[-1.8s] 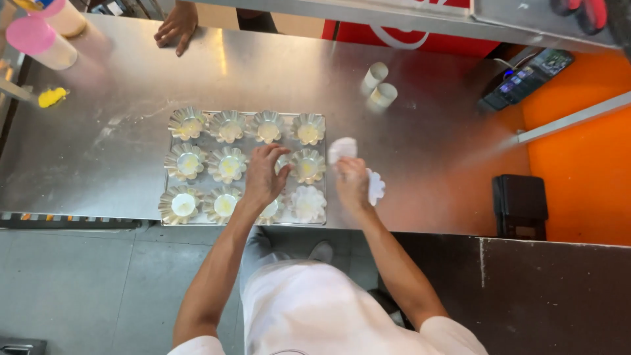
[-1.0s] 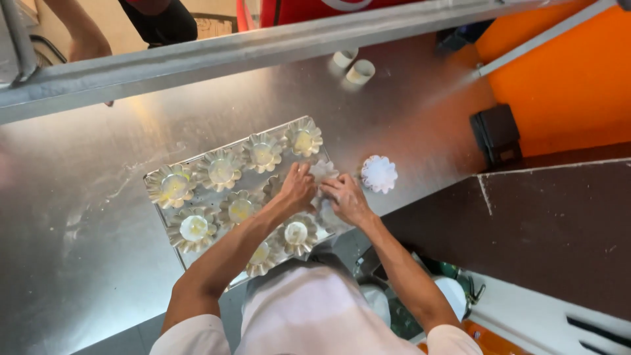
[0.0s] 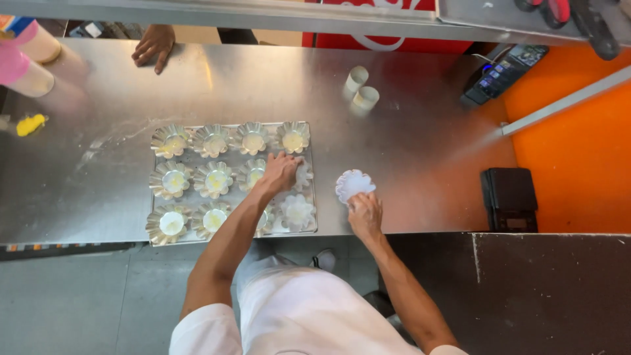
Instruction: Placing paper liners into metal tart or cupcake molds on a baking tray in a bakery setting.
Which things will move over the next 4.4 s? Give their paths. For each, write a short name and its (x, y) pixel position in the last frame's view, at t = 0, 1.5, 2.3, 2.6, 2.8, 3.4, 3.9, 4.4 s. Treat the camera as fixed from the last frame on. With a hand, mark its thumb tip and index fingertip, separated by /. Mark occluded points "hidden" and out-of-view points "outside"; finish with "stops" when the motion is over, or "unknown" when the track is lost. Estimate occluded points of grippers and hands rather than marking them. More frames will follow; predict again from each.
white fluted paper liner: (302, 176) (267, 162) stops
white fluted paper liner: (356, 186) (294, 130) (299, 137) stops
white fluted paper liner: hidden (342, 181) (263, 117) (238, 130) (246, 131) (245, 131) (248, 132) (249, 135)
left hand: (294, 172)/(299, 169) (286, 147)/(284, 142) (182, 165)/(172, 149) (217, 157)/(219, 134) (228, 159)/(233, 140) (233, 165)/(235, 145) (243, 150)/(242, 136) (238, 131)/(244, 130)
right hand: (350, 207)/(349, 206) (287, 153)/(286, 149) (261, 130)/(261, 126) (248, 150)/(245, 149) (247, 152)/(244, 150) (251, 151)/(245, 145) (268, 147)/(258, 139) (325, 235)/(325, 227)

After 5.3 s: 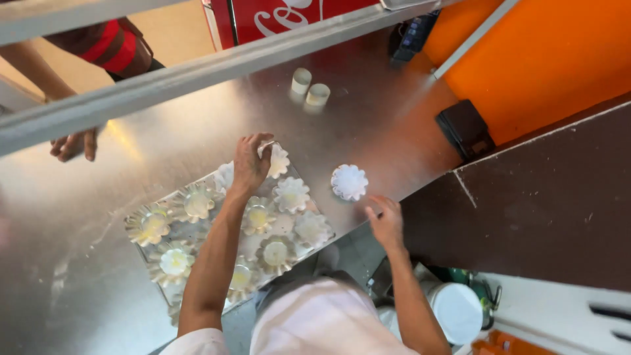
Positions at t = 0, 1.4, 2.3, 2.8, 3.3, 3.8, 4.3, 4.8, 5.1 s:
white fluted paper liner: (349, 182) (351, 185) (342, 155) (256, 220) (257, 214) (259, 217) (261, 215) (257, 218) (257, 218)
left hand: (266, 151)/(271, 142) (274, 167)/(267, 149) (232, 293)/(212, 293) (250, 259)/(245, 233) (251, 258)/(242, 234) (266, 253)/(252, 230) (265, 217)/(266, 215) (244, 242)/(249, 239) (249, 248)/(255, 247)
right hand: (368, 212)/(370, 201) (353, 205)/(350, 201) (342, 169)/(342, 168) (270, 237)/(267, 235) (272, 238)/(267, 233) (305, 214)/(291, 210) (351, 212)/(351, 200) (352, 205)/(351, 206) (348, 204)/(348, 201)

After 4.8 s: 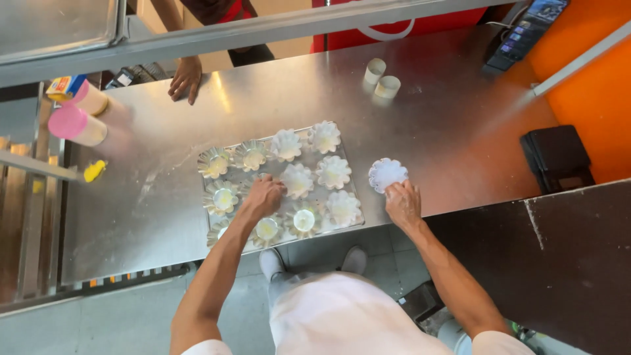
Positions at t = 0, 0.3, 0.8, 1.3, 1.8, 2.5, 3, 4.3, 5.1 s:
white fluted paper liner: (388, 176) (386, 174) (296, 218) (299, 222) (302, 212) (302, 218) (297, 221) stops
white fluted paper liner: hidden hidden (374, 174) (374, 174) (374, 174) (384, 172) (310, 193) (264, 228) (264, 227)
white fluted paper liner: hidden hidden hidden hidden hidden hidden (368, 176) (368, 176) (385, 172)
left hand: (277, 195)/(283, 196) (279, 201)/(285, 202) (268, 235)/(281, 215) (280, 254)/(287, 227) (291, 253)/(290, 228) (288, 210)/(295, 206) (247, 233)/(259, 232) (257, 263)/(253, 239) (253, 233)/(260, 231)
right hand: (388, 194)/(387, 195) (384, 191)/(385, 189) (296, 236)/(296, 236) (300, 241)/(298, 238) (314, 225)/(307, 224) (380, 190)/(378, 191) (303, 208)/(308, 202) (317, 208)/(305, 202) (388, 185)/(389, 183)

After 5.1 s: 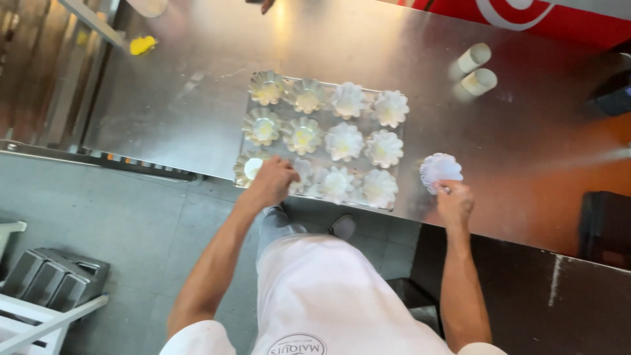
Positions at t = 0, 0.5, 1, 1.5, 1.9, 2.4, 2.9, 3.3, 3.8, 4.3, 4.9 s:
white fluted paper liner: (441, 172) (311, 128) (304, 131) (309, 138) stops
white fluted paper liner: hidden (440, 174) (440, 174) (440, 174) (440, 174) (443, 173) (330, 90) (307, 91) (310, 97) (310, 99) (313, 104)
left hand: (289, 178)/(296, 179) (255, 132)/(262, 124) (275, 160)/(284, 141) (295, 171)/(296, 144) (315, 140)/(312, 123) (306, 177)/(301, 157) (269, 102)/(270, 89) (284, 123)/(292, 104) (292, 132)/(294, 108) (318, 72)/(314, 65) (305, 91)/(314, 93)
right hand: (435, 185)/(437, 183) (306, 152)/(304, 144) (296, 152)/(295, 151) (336, 154)/(327, 141) (427, 192)/(442, 181) (431, 191)/(431, 188) (317, 110)/(313, 101) (301, 110)/(299, 109) (314, 118)/(310, 112) (447, 194)/(456, 184) (434, 197)/(435, 195)

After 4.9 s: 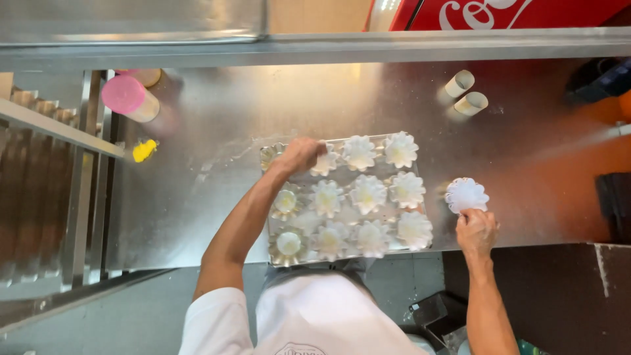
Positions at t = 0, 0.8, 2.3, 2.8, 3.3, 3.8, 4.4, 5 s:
white fluted paper liner: (323, 160) (311, 155) stops
white fluted paper liner: (466, 196) (262, 156) (275, 156) (278, 158) (269, 159) stops
white fluted paper liner: hidden (460, 192) (460, 192) (461, 193) (315, 191) (273, 199) (275, 202) (282, 200)
left hand: (315, 151)/(323, 150) (243, 184)/(246, 158) (265, 138)/(261, 133) (266, 160)/(273, 155) (231, 161)/(235, 150) (255, 232)/(257, 209) (272, 235)/(268, 212) (275, 178)/(269, 166)
right hand: (463, 216)/(463, 214) (268, 172)/(267, 175) (461, 220)/(466, 209) (455, 213)/(455, 210) (308, 214)/(308, 209) (274, 219)/(272, 214) (303, 207)/(296, 200) (445, 214)/(453, 204)

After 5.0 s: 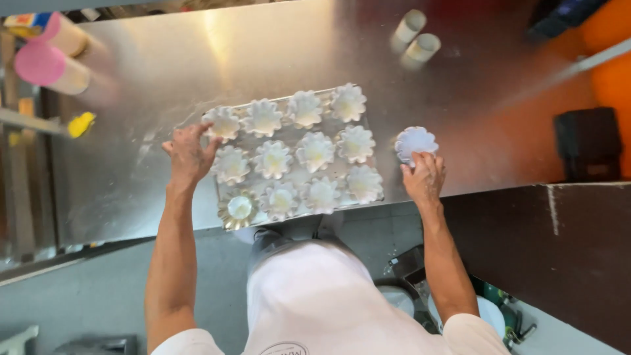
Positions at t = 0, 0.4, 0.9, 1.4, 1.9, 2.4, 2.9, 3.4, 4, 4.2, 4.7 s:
white fluted paper liner: (416, 145) (415, 141) (423, 148) (223, 206) (227, 207) (225, 206) (231, 215) (229, 210) (232, 214) (234, 209) (235, 208)
left hand: (220, 142)/(212, 129) (216, 171)/(226, 167) (217, 188)/(215, 173) (190, 219)/(192, 200) (225, 249)/(219, 223) (241, 248)/(227, 228) (225, 218)/(227, 210) (231, 237)/(227, 221) (231, 230)/(233, 228) (235, 228)/(236, 225) (248, 231)/(244, 220)
right hand: (404, 168)/(412, 157) (407, 160)/(410, 157) (410, 153)/(416, 153) (225, 226)/(221, 222) (227, 232)/(224, 230) (238, 222)/(242, 223) (318, 234)/(309, 224) (318, 307)/(319, 295) (314, 262)/(309, 251) (329, 258)/(324, 249) (337, 264)/(334, 255)

